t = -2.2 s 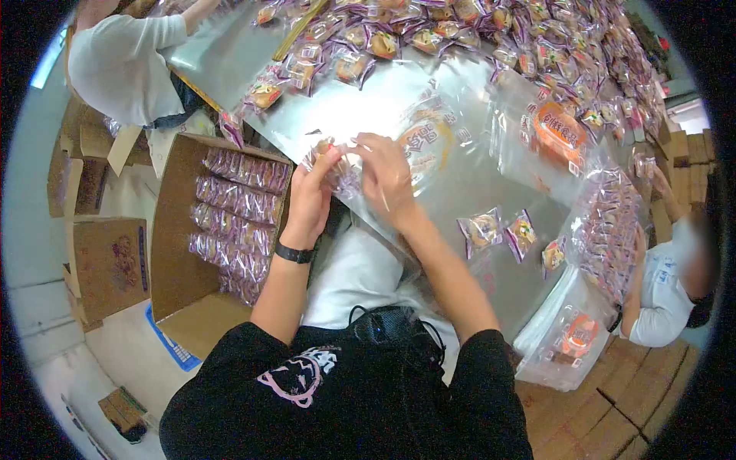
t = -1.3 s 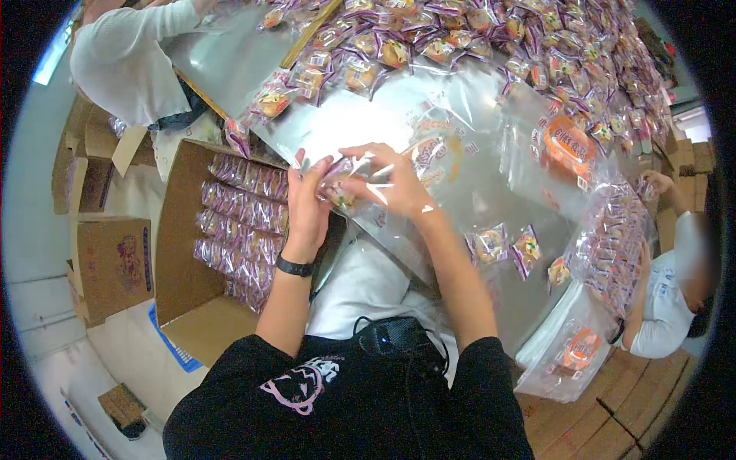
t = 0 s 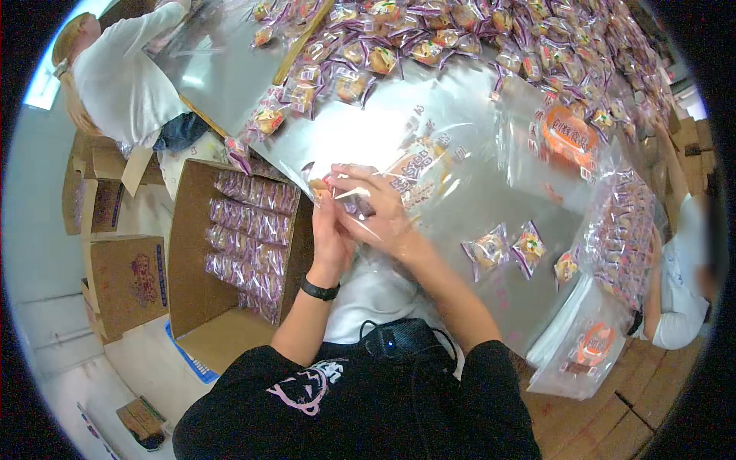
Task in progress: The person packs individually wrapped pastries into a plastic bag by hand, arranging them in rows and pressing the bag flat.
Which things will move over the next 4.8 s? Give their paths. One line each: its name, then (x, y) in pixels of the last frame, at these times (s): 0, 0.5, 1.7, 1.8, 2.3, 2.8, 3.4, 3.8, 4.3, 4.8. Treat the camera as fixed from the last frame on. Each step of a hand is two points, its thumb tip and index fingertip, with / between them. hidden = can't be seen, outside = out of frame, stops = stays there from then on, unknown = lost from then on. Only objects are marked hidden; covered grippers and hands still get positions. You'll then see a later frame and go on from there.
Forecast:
clear printed plastic bag: (408, 178) (409, 184) (418, 184) (419, 185) (411, 186) (413, 185) (414, 186) (429, 186) (435, 197) (434, 188)
purple-edged wrapped pastry: (339, 195) (338, 205) (338, 193) (336, 188) (330, 201) (339, 185) (340, 180) (348, 179) (345, 171) (337, 163)
left hand: (314, 191)/(336, 172) (299, 180)/(312, 162) (346, 191)/(333, 167) (347, 191)/(316, 163) (295, 173)/(303, 155) (356, 191)/(328, 158) (336, 177)/(323, 151) (338, 174)/(346, 161) (370, 185)/(368, 174) (342, 175)/(321, 145)
right hand: (337, 206)/(331, 175) (350, 230)/(334, 200) (346, 181)/(341, 166) (343, 188)/(338, 166) (333, 225)/(324, 178) (344, 202)/(351, 164) (346, 199)/(356, 172) (356, 194)/(357, 165) (356, 187)/(362, 161) (346, 184)/(349, 155)

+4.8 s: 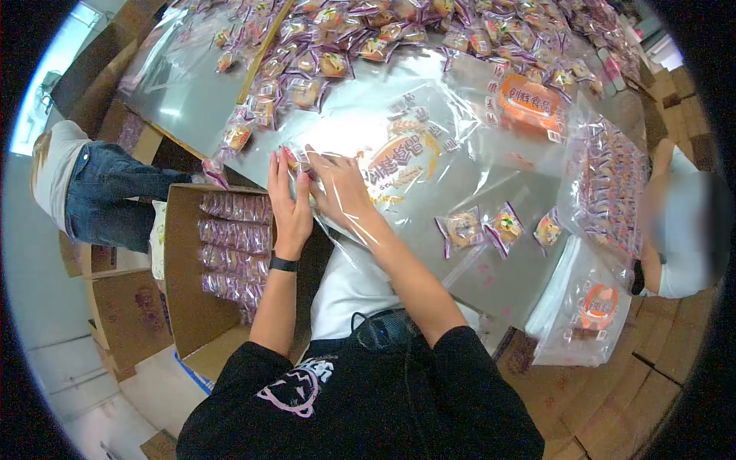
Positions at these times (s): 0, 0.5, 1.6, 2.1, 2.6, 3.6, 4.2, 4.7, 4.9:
clear printed plastic bag: (393, 172) (395, 175) (395, 174) (387, 172) (386, 173) (395, 170) (417, 176) (418, 181) (421, 183)
purple-edged wrapped pastry: (298, 164) (297, 164) (295, 168) (288, 168) (288, 168) (299, 174) (316, 186) stops
purple-edged wrapped pastry: (460, 229) (459, 234) (438, 243) (408, 234) (326, 188) (320, 167) (342, 170) (342, 176) (337, 174)
left hand: (304, 175)/(283, 151) (299, 175)/(282, 151) (303, 180)/(274, 159) (388, 261)/(395, 247) (388, 267)/(388, 257) (314, 168)/(294, 156) (328, 183)/(301, 173) (358, 193)/(338, 152) (365, 193)/(351, 159)
right hand: (310, 182)/(308, 155) (447, 251)/(462, 216) (449, 257)/(455, 227) (419, 247)/(428, 213) (345, 202)/(345, 172) (339, 182)/(336, 148) (349, 183)/(352, 151) (352, 189)/(346, 162) (353, 193)/(346, 163)

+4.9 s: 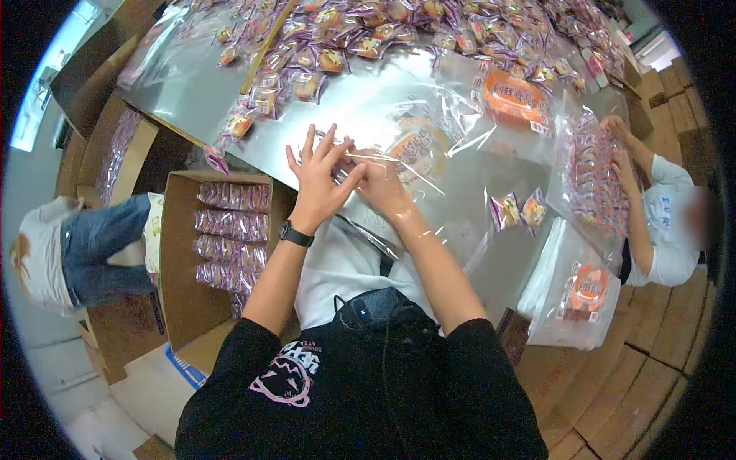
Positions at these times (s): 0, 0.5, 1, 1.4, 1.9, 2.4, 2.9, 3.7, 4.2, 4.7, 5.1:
purple-edged wrapped pastry: (505, 212) (505, 212) (505, 212) (506, 211) (544, 222) (465, 251) (410, 179) (392, 140) (358, 133) (353, 136) (349, 133)
left hand: (362, 172)/(348, 141) (332, 167)/(281, 154) (327, 168)/(283, 152) (315, 177)/(279, 161) (427, 228)/(420, 193) (417, 221)/(418, 194) (416, 226)/(414, 217) (338, 162)/(302, 151) (340, 160)/(302, 146) (335, 163)/(301, 148) (339, 168)/(302, 151)
right hand: (349, 174)/(343, 145) (348, 182)/(343, 160) (357, 169)/(362, 155) (485, 236)/(497, 216) (522, 214)/(534, 198) (452, 257)/(436, 227) (388, 186)/(401, 157) (382, 155)/(402, 124) (370, 154)/(368, 133) (362, 164)/(366, 131) (362, 163)/(359, 133)

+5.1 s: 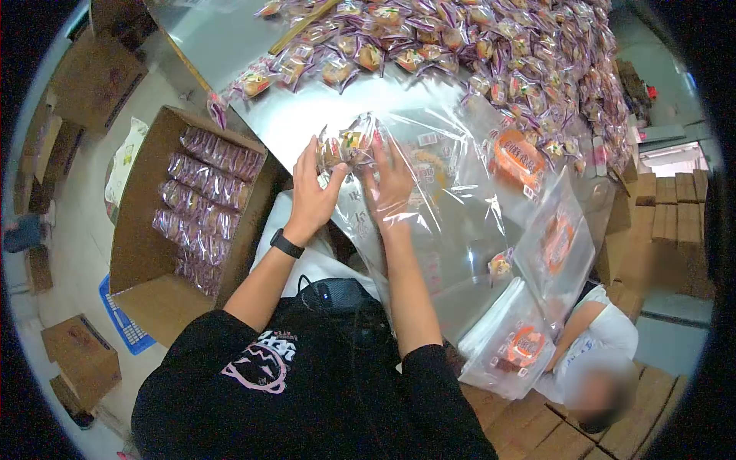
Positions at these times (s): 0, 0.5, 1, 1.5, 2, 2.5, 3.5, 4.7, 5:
clear printed plastic bag: (414, 193) (420, 204) (420, 204) (419, 208) (421, 209) (415, 205) stops
purple-edged wrapped pastry: (367, 138) (390, 141) stops
purple-edged wrapped pastry: (500, 266) (500, 266) (501, 263) (524, 284) (409, 239) (407, 213) (423, 177) (398, 136) (400, 134)
left hand: (342, 168)/(312, 137) (327, 175)/(301, 146) (403, 264)/(415, 228) (393, 263)/(403, 247) (386, 259)/(396, 245) (379, 264)/(387, 251) (385, 264)/(391, 256) (368, 263)/(370, 243) (330, 164)/(306, 139)
right hand: (364, 170)/(375, 141) (421, 260)/(421, 255) (494, 278)/(508, 264) (511, 284)/(535, 283) (400, 265)/(401, 238) (388, 230)/(429, 206) (408, 180)/(439, 176) (392, 171)/(414, 152) (354, 173)/(367, 167)

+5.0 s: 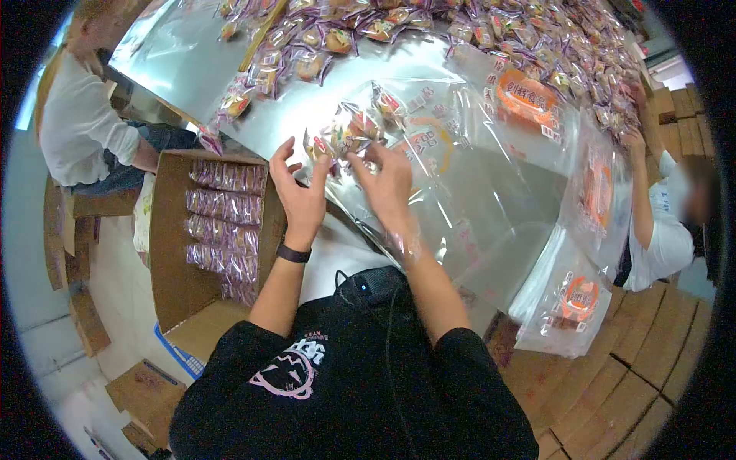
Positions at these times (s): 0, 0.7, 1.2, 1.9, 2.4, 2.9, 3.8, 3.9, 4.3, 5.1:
clear printed plastic bag: (425, 172) (422, 169) (421, 163) (416, 157) (420, 165) (414, 167) (407, 157) (402, 158) (398, 157) (436, 180)
purple-edged wrapped pastry: (389, 107) (389, 107) (383, 109) (379, 102) (377, 105) (377, 105) (373, 97) (368, 99) (368, 99) (407, 119)
left hand: (323, 159)/(294, 141) (314, 159)/(287, 144) (314, 161)/(292, 145) (297, 155)/(285, 143) (309, 139)/(264, 120) (323, 148)/(273, 120) (270, 121)/(271, 118) (269, 122)/(271, 119) (267, 123)/(272, 120) (339, 78)/(312, 47)
right hand: (352, 159)/(365, 150) (379, 155)/(387, 139) (372, 149)/(380, 131) (380, 131)/(398, 108) (339, 175)/(342, 160) (330, 162)/(326, 148) (384, 110)/(398, 105) (381, 106)/(393, 103) (379, 115)/(391, 101) (470, 240)/(474, 230)

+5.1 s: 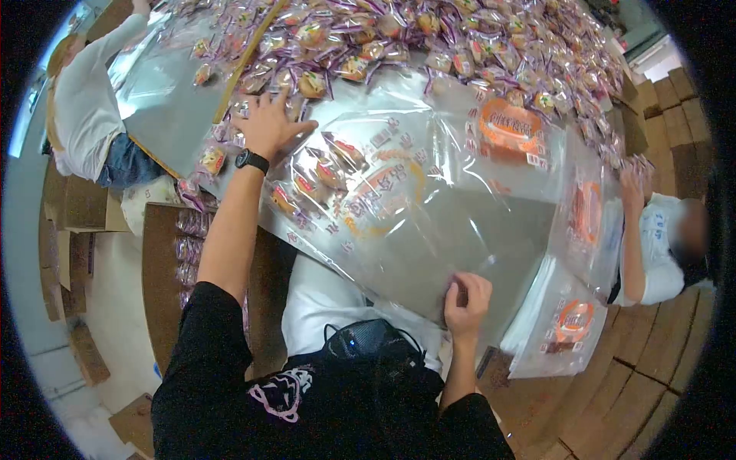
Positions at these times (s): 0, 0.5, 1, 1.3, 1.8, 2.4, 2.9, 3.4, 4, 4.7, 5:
handful of wrapped pastries: (270, 109) (270, 109) (312, 117) (278, 107) (281, 123) (280, 134) (311, 237) (480, 331) (484, 323) (456, 361) (485, 360)
left hand: (314, 127)/(285, 93) (310, 146)/(282, 107) (326, 141)/(311, 104) (294, 122)/(264, 99) (301, 133)/(271, 109) (294, 153)/(269, 125) (318, 304)/(306, 236) (451, 375)/(487, 345) (428, 326)/(441, 285) (448, 331)/(474, 340) (439, 393)/(462, 327)
right hand: (455, 286)/(460, 276) (451, 294)/(453, 275) (462, 297)/(465, 282) (465, 291)/(469, 280) (467, 289)/(470, 280) (475, 301)/(481, 289) (435, 326)/(437, 306) (479, 373)/(505, 311) (476, 351)/(534, 322) (450, 393)/(498, 373) (505, 389)/(540, 346)

